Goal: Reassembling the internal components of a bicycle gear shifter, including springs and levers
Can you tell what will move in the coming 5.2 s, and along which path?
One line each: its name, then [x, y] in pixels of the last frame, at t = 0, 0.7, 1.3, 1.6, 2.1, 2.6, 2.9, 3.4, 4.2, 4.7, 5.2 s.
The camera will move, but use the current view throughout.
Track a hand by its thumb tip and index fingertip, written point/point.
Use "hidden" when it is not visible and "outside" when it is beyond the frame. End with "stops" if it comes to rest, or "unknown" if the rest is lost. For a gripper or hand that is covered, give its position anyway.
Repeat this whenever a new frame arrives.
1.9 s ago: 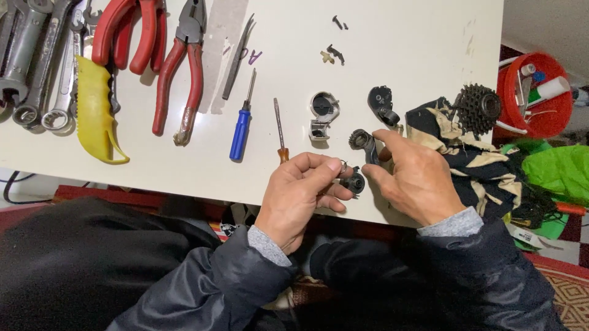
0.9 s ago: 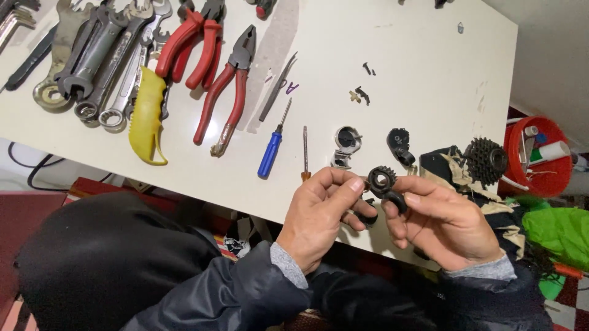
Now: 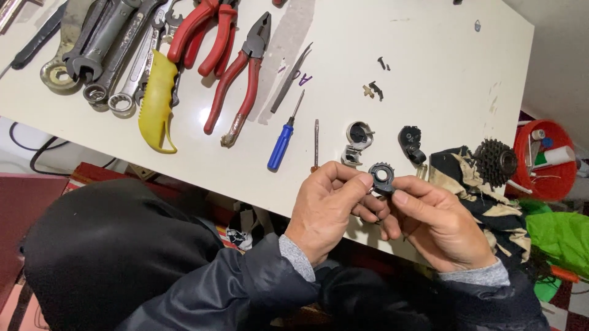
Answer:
left hand: [371, 176]/[367, 183] [372, 180]/[369, 184] [372, 180]/[368, 184] [372, 181]/[370, 184] [362, 171]/[359, 179] [363, 174]/[360, 180] [361, 176]/[356, 182] [359, 176]/[356, 182] [349, 165]/[352, 169] [355, 170]/[358, 169] [352, 169]/[353, 174]
right hand: [398, 198]/[387, 185] [398, 200]/[387, 186] [399, 199]/[388, 186] [400, 198]/[386, 186] [401, 188]/[402, 180] [394, 198]/[388, 186] [394, 190]/[393, 176] [392, 191]/[403, 172] [397, 184]/[405, 169] [395, 186]/[395, 172] [392, 186]/[392, 174]

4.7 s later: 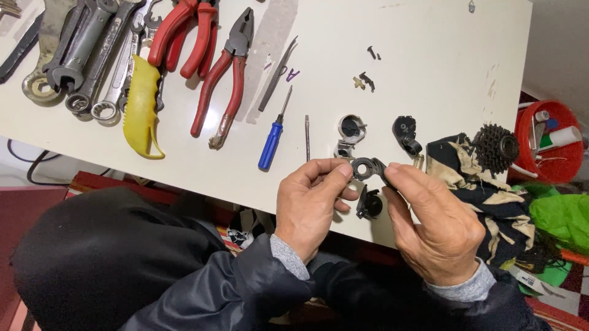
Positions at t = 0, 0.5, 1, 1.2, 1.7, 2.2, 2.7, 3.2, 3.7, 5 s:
black shifter lever with toothed ring: [374, 168] [373, 169] [370, 171] [372, 171] [373, 174] [372, 178] [368, 182] [366, 186] stops
small metal coil spring: [352, 165] hidden hidden hidden [360, 176] [362, 182] [361, 186] stops
left hand: [348, 169]/[351, 167] [345, 168]/[347, 172] [344, 166]/[345, 175] [346, 167]/[348, 171] [355, 171]/[352, 173] [355, 177]/[354, 179] [354, 178]/[351, 181] [352, 181]/[347, 179] [346, 179]/[344, 179] [348, 177]/[347, 171]
right hand: [389, 184]/[387, 169] [385, 184]/[384, 172] [383, 187]/[381, 173] [387, 187]/[386, 171] [385, 188]/[386, 171] [387, 190]/[382, 177] [382, 192]/[377, 179] [378, 194]/[376, 182] [372, 197]/[372, 187] [371, 195]/[376, 186]

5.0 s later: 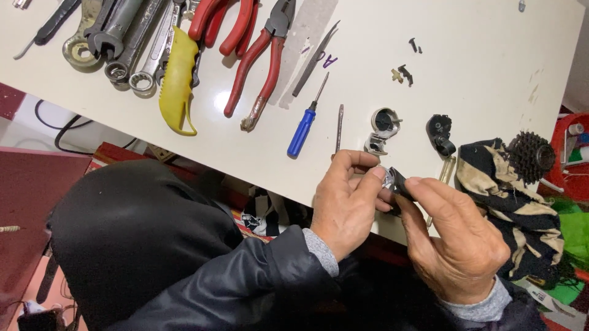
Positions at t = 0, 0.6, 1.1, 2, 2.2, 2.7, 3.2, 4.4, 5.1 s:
black shifter lever with toothed ring: [396, 181] [400, 177] [402, 179] [408, 175] stops
small metal coil spring: [387, 180] [386, 176] [386, 179] [397, 172] [397, 173] [399, 173] hidden hidden hidden
left hand: [378, 171]/[377, 165] [377, 163]/[383, 159] [380, 168]/[379, 167] [391, 187]/[394, 177] [391, 186]/[397, 174] [396, 185]/[398, 173] [398, 181]/[393, 175] [393, 180]/[387, 181] [395, 183]/[392, 181]
right hand: [402, 191]/[410, 182] [407, 192]/[415, 180] [411, 191]/[418, 180] [417, 191]/[423, 181] [416, 191]/[424, 181] [422, 191]/[425, 180] [418, 191]/[422, 183] [414, 192]/[421, 185] [420, 192]/[425, 183]

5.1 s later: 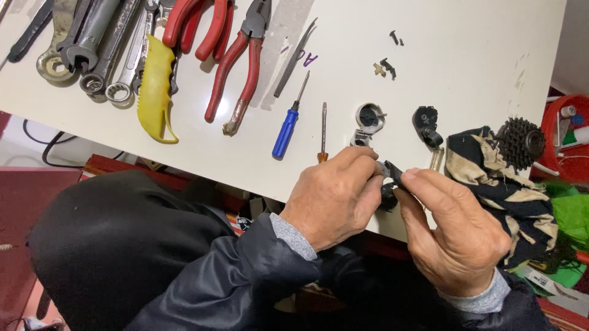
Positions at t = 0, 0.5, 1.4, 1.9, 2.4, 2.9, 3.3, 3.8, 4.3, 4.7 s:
black shifter lever with toothed ring: [391, 170] [390, 171] [396, 172] [393, 173] [392, 173] [394, 171] [398, 175] [402, 179] stops
small metal coil spring: hidden hidden hidden [378, 174] [376, 176] [380, 174] [385, 178] [388, 183] stops
left hand: [377, 177]/[375, 175] [377, 177]/[369, 176] [379, 174]/[378, 171] [377, 159]/[372, 166] [374, 165]/[372, 167] [376, 166]/[376, 168] [382, 171]/[381, 171] [384, 178]/[382, 178] stops
right hand: [402, 185]/[406, 176] [402, 186]/[405, 177] [405, 184]/[413, 174] [405, 186]/[416, 171] [404, 187]/[415, 173] [404, 181]/[414, 166] [398, 184]/[408, 165] stops

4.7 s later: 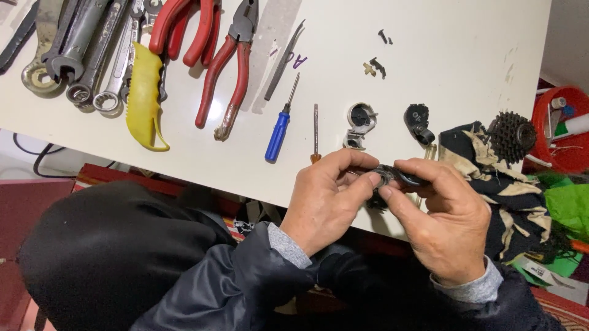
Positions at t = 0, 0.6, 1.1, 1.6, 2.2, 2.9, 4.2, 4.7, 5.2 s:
black shifter lever with toothed ring: [394, 175] [397, 176] [397, 176] [401, 179] [399, 179] [398, 178] [388, 162] stops
left hand: [375, 177]/[378, 169] [378, 185]/[381, 173] [382, 189]/[379, 177] [382, 186]/[379, 179] [384, 191]/[378, 186] [381, 192]/[385, 170] [375, 181]/[373, 163] stops
right hand: [385, 186]/[399, 163] [386, 186]/[398, 161] [393, 187]/[401, 160] [392, 187]/[403, 163] [391, 188]/[401, 164] [393, 192]/[402, 166] [381, 190]/[388, 176] stops

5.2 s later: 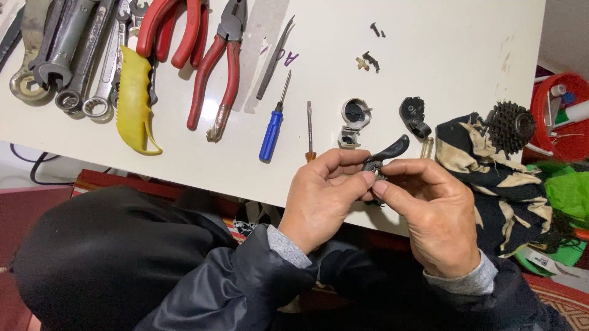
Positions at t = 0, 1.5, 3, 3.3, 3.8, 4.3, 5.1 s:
small metal coil spring: [377, 175] [377, 173] [364, 172] [365, 172] [365, 172] [363, 173] [369, 180]
left hand: [372, 176]/[370, 158] [371, 176]/[367, 158] [359, 176]/[361, 155] [359, 177]/[360, 156] [360, 171]/[362, 156] [358, 171]/[359, 157] [365, 176]/[365, 164]
right hand: [377, 186]/[387, 170] [378, 185]/[388, 165] [369, 183]/[367, 173] [369, 184]/[369, 174] [370, 183]/[370, 173] [370, 182]/[370, 172] [376, 183]/[382, 171]

